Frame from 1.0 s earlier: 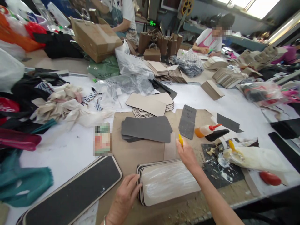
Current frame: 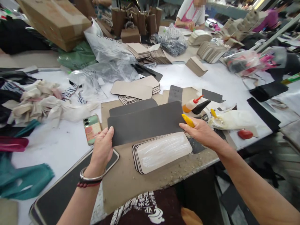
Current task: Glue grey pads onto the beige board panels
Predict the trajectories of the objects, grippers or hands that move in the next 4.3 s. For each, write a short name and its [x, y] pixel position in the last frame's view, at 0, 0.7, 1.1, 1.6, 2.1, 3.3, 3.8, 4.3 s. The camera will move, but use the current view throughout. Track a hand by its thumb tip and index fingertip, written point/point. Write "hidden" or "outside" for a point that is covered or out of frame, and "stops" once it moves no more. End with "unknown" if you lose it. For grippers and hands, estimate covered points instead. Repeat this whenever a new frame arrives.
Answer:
yellow glue brush: [188, 121] [190, 145] [190, 143] [190, 142] [190, 144] [184, 144] stops
grey pad: [146, 124] [163, 152] [163, 151] [165, 150] [160, 151] [154, 156] [155, 156] [157, 154]
beige board panel: [164, 152] [164, 152] [164, 152] [164, 152] [161, 152] [154, 157] [155, 157] [157, 155]
left hand: [117, 126]/[118, 126] [145, 157]/[140, 166] [146, 157]/[142, 165] [146, 157]/[142, 164] [136, 160]/[136, 160] [132, 163]/[129, 163] [132, 163]/[129, 162] [126, 160]/[130, 165]
right hand: [180, 123]/[186, 128] [187, 147]/[188, 147] [188, 145]/[188, 147] [188, 144]/[190, 148] [186, 145]/[188, 147] [179, 146]/[181, 149] unknown

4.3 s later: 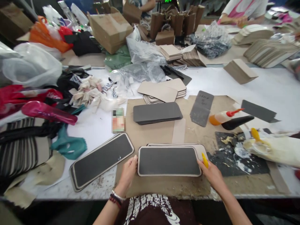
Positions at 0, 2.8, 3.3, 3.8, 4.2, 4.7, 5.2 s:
yellow glue brush: [205, 161] [269, 142] [282, 155] [228, 157] [190, 159] [204, 155] [163, 177]
grey pad: [169, 161] hidden [100, 160] stops
beige board panel: [169, 161] hidden [100, 160] stops
right hand: [198, 160]/[198, 164] [271, 146]/[271, 146] [276, 153]/[270, 154] unknown

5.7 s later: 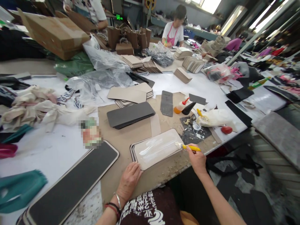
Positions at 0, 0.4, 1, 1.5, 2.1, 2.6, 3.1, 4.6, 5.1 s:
yellow glue brush: [189, 148] [155, 151] [178, 143] [168, 155] [191, 136] [185, 145] [167, 157] hidden hidden
grey pad: [131, 114] [131, 114] [131, 114] [131, 114] [131, 114] [131, 114] [131, 114] [130, 110] [120, 113]
left hand: [141, 171]/[143, 168] [141, 171]/[142, 167] [141, 172]/[142, 167] [141, 171]/[143, 168] [141, 170]/[143, 167] [141, 169]/[143, 166] [141, 170]/[142, 167] [119, 119]/[115, 119] [114, 126]/[114, 128]
right hand: [188, 146]/[188, 147] [156, 150]/[155, 150] [177, 144]/[175, 143] [168, 155]/[167, 154] [188, 135]/[187, 136] [184, 144]/[184, 144] [166, 155]/[166, 156] unknown

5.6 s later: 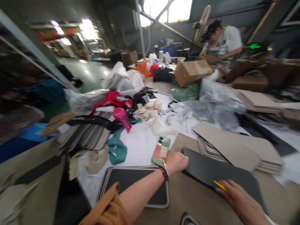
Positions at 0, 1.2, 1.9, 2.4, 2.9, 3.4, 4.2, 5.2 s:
yellow glue brush: [220, 186] outside hidden outside outside outside outside outside
grey pad: [220, 176] outside outside outside outside outside outside outside
left hand: [188, 159]/[187, 167] outside/[216, 218] outside outside outside outside outside outside
right hand: [212, 182]/[212, 181] outside unknown

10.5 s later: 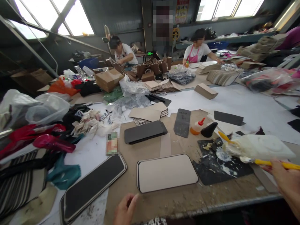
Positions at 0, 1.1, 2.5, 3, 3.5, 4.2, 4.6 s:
yellow glue brush: [272, 164] [193, 166] [156, 189] [150, 182] [184, 167] [154, 179] [171, 185]
left hand: [138, 196]/[136, 205] [142, 190]/[144, 184] [139, 190]/[140, 185] stops
right hand: [271, 158]/[278, 170] [191, 164]/[193, 164] [155, 188]/[154, 188] [149, 181]/[148, 180] [184, 166]/[183, 166] [154, 180]/[152, 178] [170, 185]/[170, 185]

